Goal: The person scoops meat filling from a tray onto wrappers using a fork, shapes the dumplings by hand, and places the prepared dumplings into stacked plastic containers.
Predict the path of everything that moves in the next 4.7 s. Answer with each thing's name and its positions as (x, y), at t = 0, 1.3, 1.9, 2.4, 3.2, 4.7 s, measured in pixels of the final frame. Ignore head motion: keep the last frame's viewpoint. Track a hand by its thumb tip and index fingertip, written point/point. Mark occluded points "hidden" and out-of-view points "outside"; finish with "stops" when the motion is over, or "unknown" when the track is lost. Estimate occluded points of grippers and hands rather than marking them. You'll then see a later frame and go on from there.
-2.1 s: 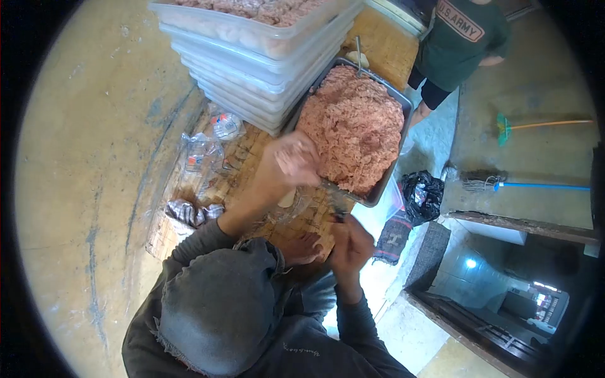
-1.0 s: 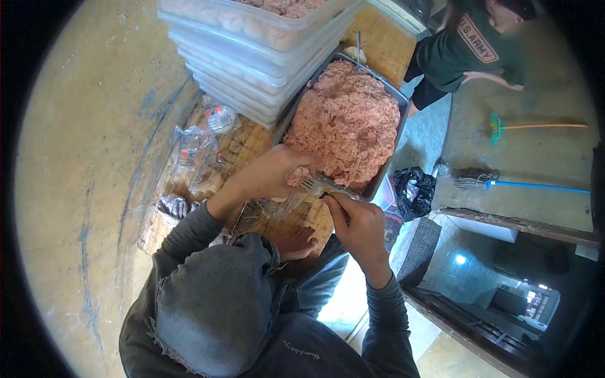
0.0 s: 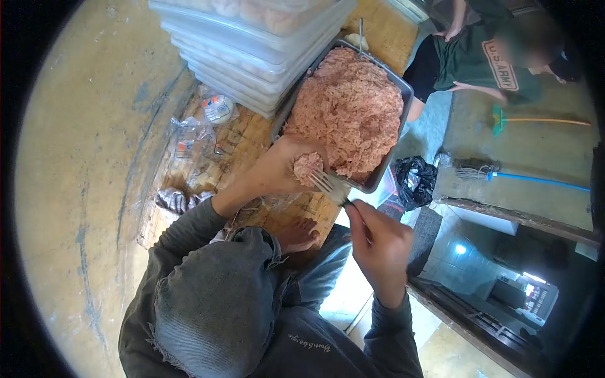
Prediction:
metal fork with dark handle: (337, 194) (327, 188) (328, 185) (360, 191) (343, 170) (336, 186)
meat-filled dumpling: (307, 168) (303, 184) (305, 172) (319, 172) (293, 151) (313, 171)
left hand: (318, 191)/(326, 167) (318, 211)/(319, 186) (324, 191)/(323, 172) (329, 197)/(333, 161) (317, 168)/(311, 156) (328, 192)/(327, 177)
right hand: (352, 205)/(356, 204) (343, 202)/(348, 196) (344, 197)/(344, 196) (366, 208)/(367, 204) (364, 178)/(367, 178) (359, 198)/(360, 197)

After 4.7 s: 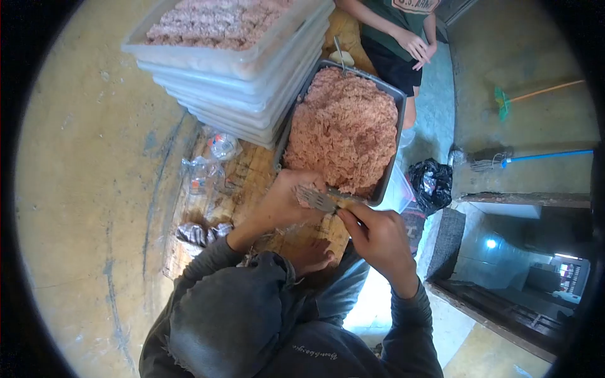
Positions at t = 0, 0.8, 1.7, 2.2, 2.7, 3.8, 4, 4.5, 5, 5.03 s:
metal fork with dark handle: (327, 205) (351, 216) (379, 210) (344, 231) (360, 218) (389, 124) (364, 131) (368, 136) (356, 178) (353, 179)
meat-filled dumpling: (306, 195) (324, 193) outside outside hidden hidden hidden hidden hidden hidden
round dumpling wrapper: (288, 208) (288, 208) (288, 208) (288, 208) (288, 208) (285, 200) (288, 197) (288, 183) (334, 166) (337, 169)
left hand: (324, 212)/(321, 198) (342, 215)/(350, 188) outside outside outside (282, 211)/(286, 206) (285, 208)/(287, 205) (278, 179)/(286, 176) (328, 153)/(343, 155) (329, 154)/(346, 154)
right hand: (349, 214)/(352, 212) (374, 237)/(374, 230) (383, 220)/(373, 223) (353, 238)/(348, 241) (362, 233)/(360, 232) (378, 124)/(387, 126) (367, 129)/(373, 129) (364, 136)/(370, 138) (364, 191)/(367, 179) (361, 193)/(362, 183)

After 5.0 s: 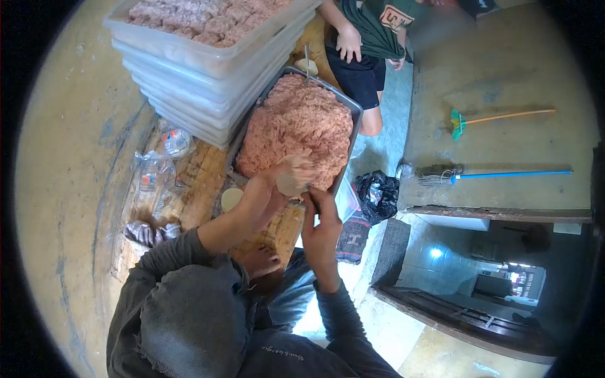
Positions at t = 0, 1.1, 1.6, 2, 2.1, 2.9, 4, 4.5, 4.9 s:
metal fork with dark handle: (306, 187) (315, 148) (326, 144) (307, 177) (308, 183) (329, 208) (319, 226) (328, 176) (300, 187)
round dumpling wrapper: (292, 177) (241, 164) (246, 159) (254, 165) (254, 163) (275, 166) (274, 171) (281, 180) (267, 168)
left hand: (285, 161)/(301, 163) (240, 151)/(254, 157) (237, 151)/(252, 151) (258, 164)/(265, 151) (257, 163)/(265, 151) (274, 159)/(276, 149) (280, 171)/(282, 158) (287, 176)/(297, 166) (266, 153)/(284, 152)
right hand: (313, 202)/(315, 192) (324, 162)/(322, 160) (334, 151)/(332, 151) (319, 188)/(322, 188) (315, 193)/(318, 193) (331, 213)/(327, 220) (320, 228)/(315, 233) (327, 193)/(326, 194) (310, 198)/(311, 199)

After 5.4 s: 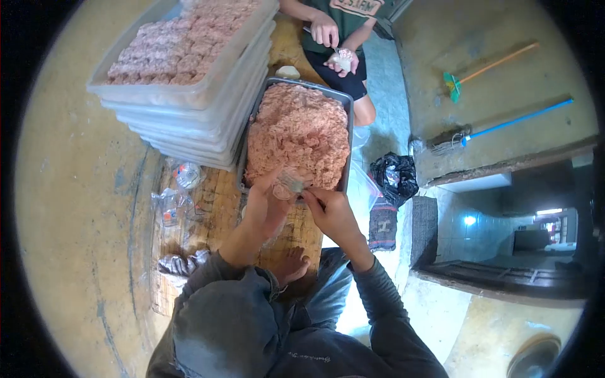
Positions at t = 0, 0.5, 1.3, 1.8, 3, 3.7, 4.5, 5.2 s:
metal fork with dark handle: (296, 186) (294, 204) (301, 200) (294, 207) (295, 204) (306, 198) (288, 201) (301, 214)
round dumpling wrapper: (287, 185) (279, 194) (269, 195) (264, 200) (266, 178) (260, 181) (271, 200) (272, 204)
left hand: (271, 170)/(291, 164) (290, 208)/(283, 170) (287, 208)/(287, 189) (281, 215)/(297, 171) (286, 199)/(288, 175) (281, 203)/(284, 190) (287, 214)/(280, 196) (281, 231)/(295, 193)
right hand: (308, 196)/(309, 195) (309, 215)/(311, 216) (313, 207)/(314, 207) (304, 209)/(303, 210) (302, 208)/(300, 208) (315, 209)/(317, 206) (297, 205)/(310, 213) (315, 220)/(321, 221)

